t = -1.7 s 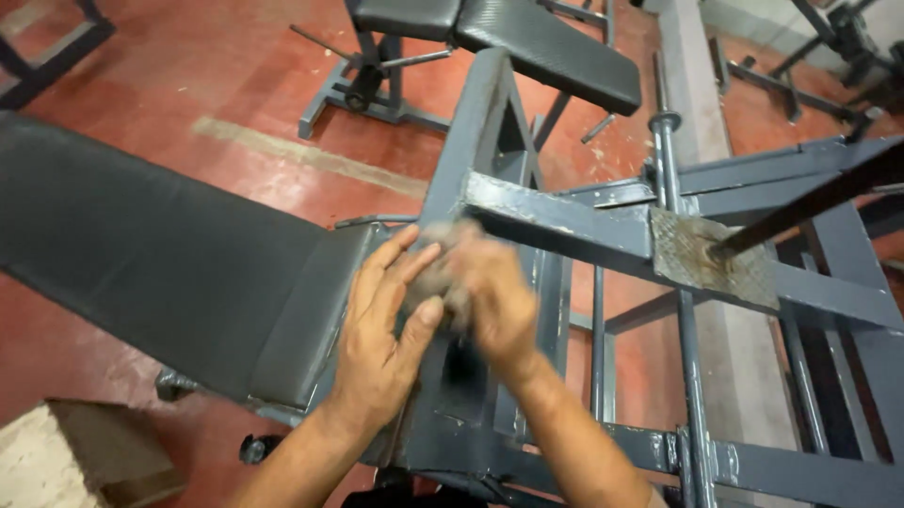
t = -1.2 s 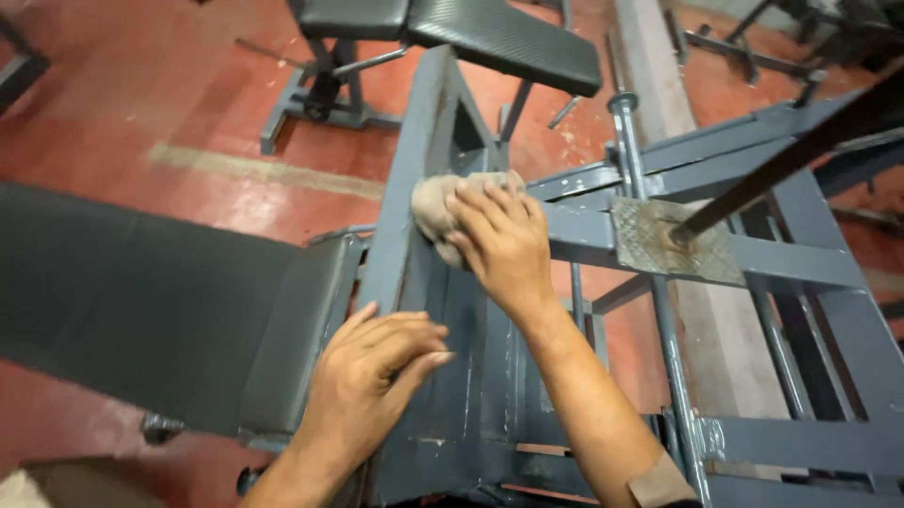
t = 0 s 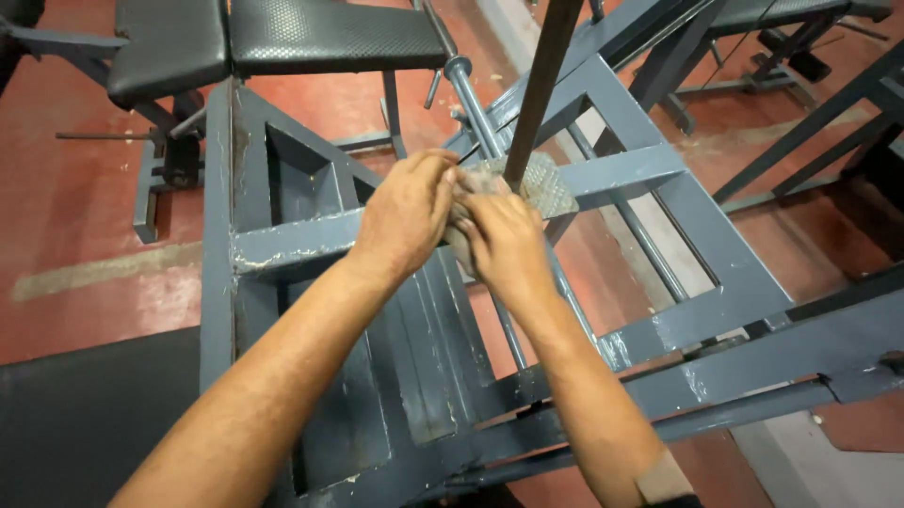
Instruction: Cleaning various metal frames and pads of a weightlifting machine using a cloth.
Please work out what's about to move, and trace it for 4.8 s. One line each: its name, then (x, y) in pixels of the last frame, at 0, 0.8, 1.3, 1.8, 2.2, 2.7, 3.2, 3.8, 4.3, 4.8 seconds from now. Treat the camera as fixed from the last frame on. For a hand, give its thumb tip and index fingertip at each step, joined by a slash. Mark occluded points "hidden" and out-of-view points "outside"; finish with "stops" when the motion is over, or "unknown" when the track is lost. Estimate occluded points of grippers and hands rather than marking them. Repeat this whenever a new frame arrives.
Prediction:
dirty beige cloth: (473, 205) (545, 188) (562, 199) (603, 185) (616, 179) (672, 153) (665, 154) (692, 161) (657, 192) (594, 199)
left hand: (449, 175)/(451, 165) (557, 208)/(528, 135) (573, 239)/(520, 136) (571, 241)/(541, 145) (573, 234)/(569, 179) (638, 220)/(657, 125) (630, 202)/(654, 130) (641, 192)/(657, 158) (653, 175)/(653, 161) (588, 200)/(599, 173)
right hand: (462, 225)/(463, 201) (550, 163)/(541, 150) (541, 154)/(540, 151) (601, 181)/(605, 173) (622, 172)/(623, 163) (677, 148)/(678, 141) (679, 145)/(669, 139) (702, 158)/(710, 141) (679, 187)/(687, 163) (597, 202)/(608, 184)

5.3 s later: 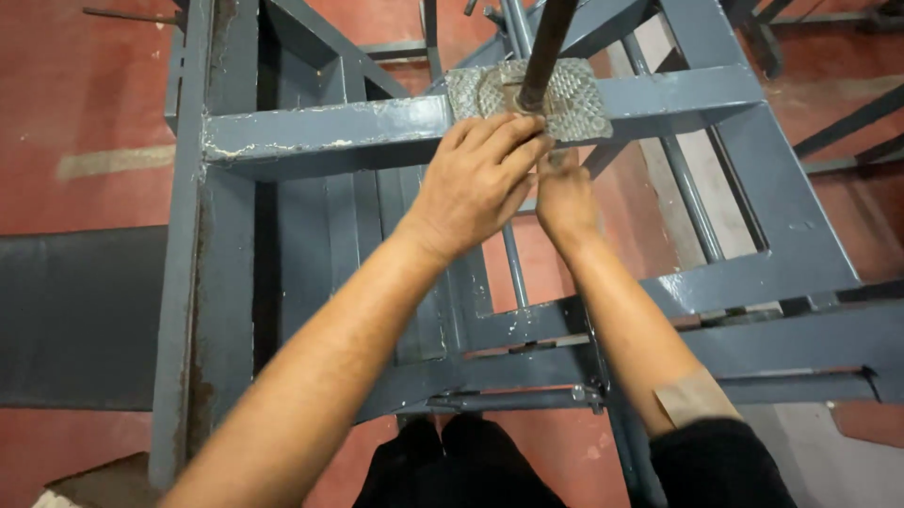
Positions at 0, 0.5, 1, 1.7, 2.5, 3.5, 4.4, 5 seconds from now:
dirty beige cloth: (555, 159) hidden hidden (579, 307) (552, 406) (38, 425) (101, 274) (105, 275)
left hand: (531, 179)/(546, 141) (523, 197)/(530, 166) (499, 183)/(511, 150) (565, 341)/(558, 290) (521, 496)/(524, 409) (21, 441)/outside (141, 403)/(11, 368) (157, 418)/outside
right hand: (543, 182)/(542, 155) (500, 143)/(496, 110) (517, 167)/(511, 130) (552, 381)/(536, 343) (557, 436)/(563, 394) (212, 336)/(216, 262) (107, 288)/(96, 274) (127, 325)/(113, 304)

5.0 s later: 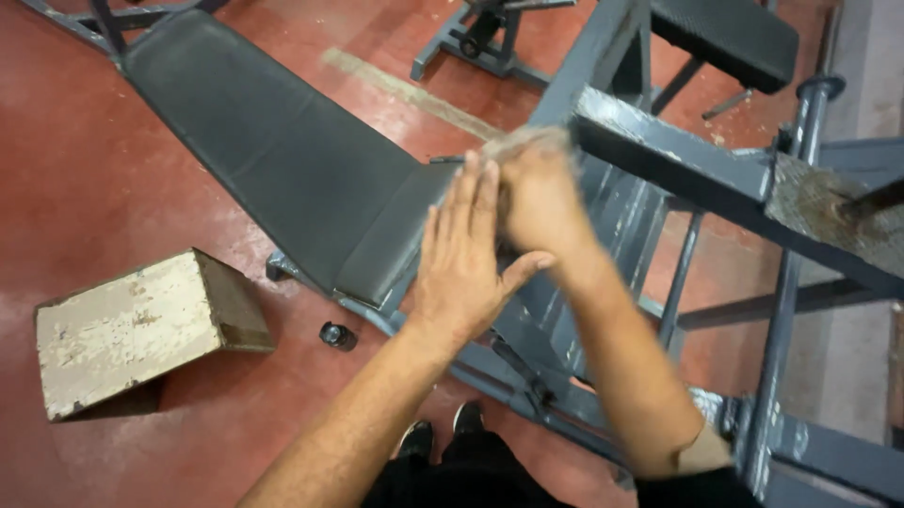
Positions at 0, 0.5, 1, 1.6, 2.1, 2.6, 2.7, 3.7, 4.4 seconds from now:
dirty beige cloth: (520, 145) (542, 226) (544, 171) (539, 195) (553, 184) hidden hidden (591, 270) (603, 277)
left hand: (552, 263)/(485, 164) (533, 283)/(523, 223) (577, 336)/(566, 261) (585, 341)/(583, 255) (588, 344)/(582, 254) (580, 383)/(601, 263) (578, 383)/(605, 261) (575, 326)/(599, 274) (576, 332)/(601, 284)
right hand: (499, 185)/(498, 167) (553, 230)/(560, 204) (505, 183)/(520, 150) (522, 214)/(532, 187) (554, 171)/(559, 152) (524, 314)/(524, 287) (549, 296)/(554, 274) (577, 293)/(569, 284) (584, 290)/(588, 280)

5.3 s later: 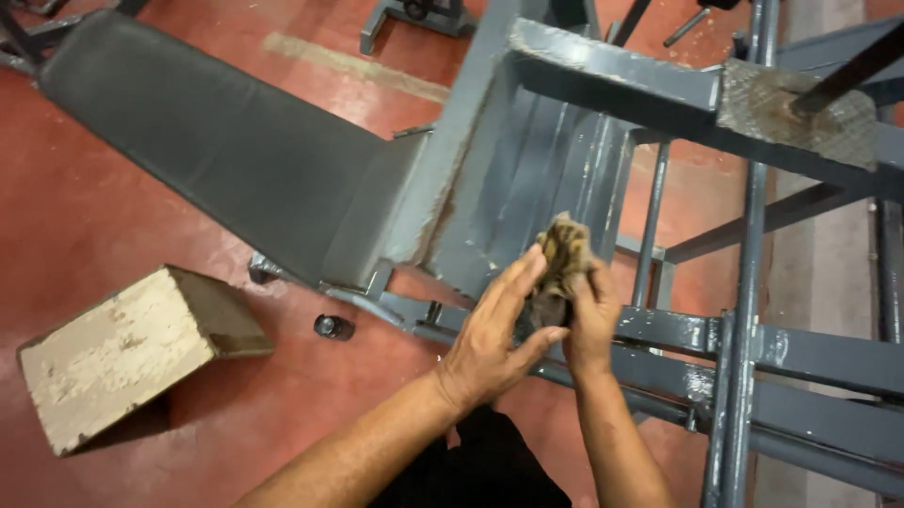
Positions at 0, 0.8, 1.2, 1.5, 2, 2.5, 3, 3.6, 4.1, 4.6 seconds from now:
dirty beige cloth: (562, 262) (436, 160) (429, 237) (427, 205) (408, 173) (418, 166) (432, 163) (405, 157) (416, 150) (438, 125)
left hand: (560, 333)/(536, 253) (441, 188)/(407, 143) (421, 235)/(444, 214) (414, 205)/(455, 192) (399, 201)/(435, 181) (367, 168)/(401, 148) (414, 134)/(454, 136) (372, 142)/(426, 145) (387, 166)/(423, 159) (430, 123)/(465, 123)
right hand: (577, 275)/(574, 254) (484, 189)/(463, 149) (426, 213)/(417, 179) (435, 191)/(418, 169) (422, 192)/(413, 164) (447, 174)/(429, 150) (444, 172)/(431, 137) (395, 214)/(391, 166) (391, 202)/(387, 167) (431, 127)/(424, 108)

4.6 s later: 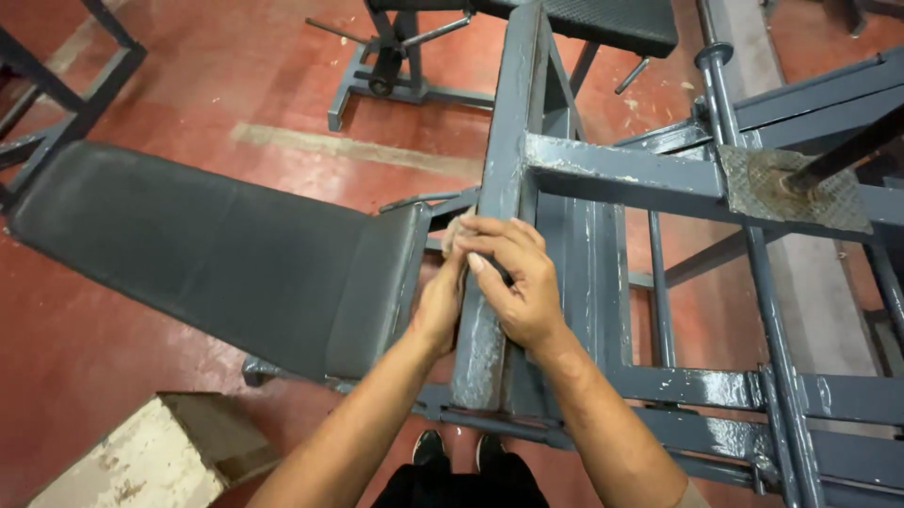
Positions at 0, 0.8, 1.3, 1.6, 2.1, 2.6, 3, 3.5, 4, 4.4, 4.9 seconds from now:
dirty beige cloth: (458, 234) (479, 190) (477, 184) (496, 103) (499, 87) (496, 69) (494, 117) (473, 211) (477, 271) (471, 297) (454, 319)
left hand: (453, 237)/(481, 225) (470, 211)/(502, 228) (469, 189)/(492, 167) (489, 108)/(518, 103) (498, 96)/(508, 75) (502, 57)/(507, 46) (503, 116)/(511, 146) (467, 216)/(485, 198) (471, 291)/(499, 269) (467, 318)/(494, 309) (451, 344)/(479, 331)
right hand: (476, 260)/(464, 243) (478, 260)/(461, 242) (495, 172)/(501, 140) (502, 174)/(505, 127) (491, 180)/(502, 132) (485, 178)/(493, 130) (489, 180)/(493, 130) (499, 180)/(499, 129) (515, 176)/(506, 133) (487, 216)/(466, 182) (474, 248)/(449, 237)

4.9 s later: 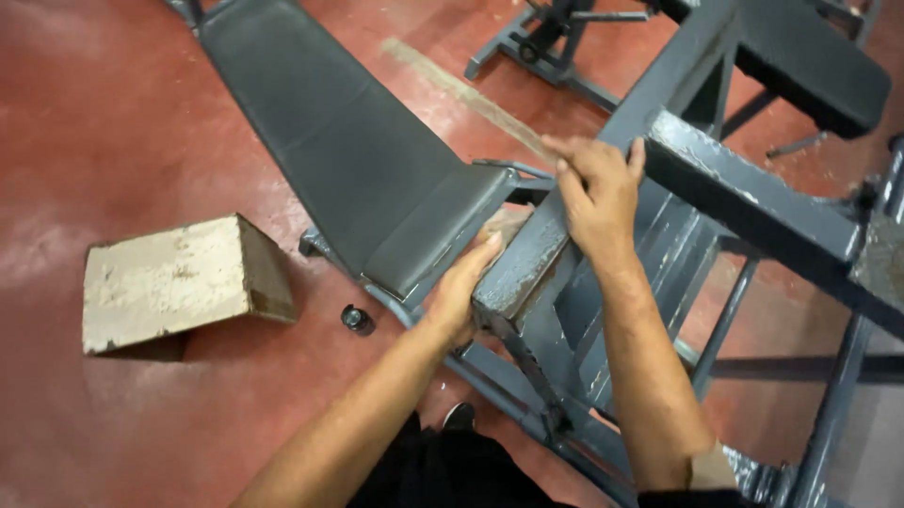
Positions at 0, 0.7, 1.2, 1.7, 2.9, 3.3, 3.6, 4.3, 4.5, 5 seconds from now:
dirty beige cloth: (506, 229) (472, 258) (451, 326) (441, 316) (473, 346) (480, 374) (456, 347) (416, 248) (448, 289) (654, 491)
left hand: (492, 245)/(520, 253) (470, 307)/(484, 272) (434, 302)/(462, 286) (439, 292)/(466, 277) (469, 297)/(494, 315) (465, 318)/(499, 330) (438, 292)/(480, 287) (380, 296)/(418, 254) (417, 316)/(456, 270) (663, 494)/(689, 473)
right hand: (561, 164)/(545, 144) (529, 202)/(508, 195) (520, 188)/(496, 177) (525, 182)/(500, 170) (510, 188)/(485, 177) (513, 186)/(489, 177) (519, 189)/(492, 178) (497, 208)/(487, 178) (496, 265)/(495, 214) outside/(686, 450)

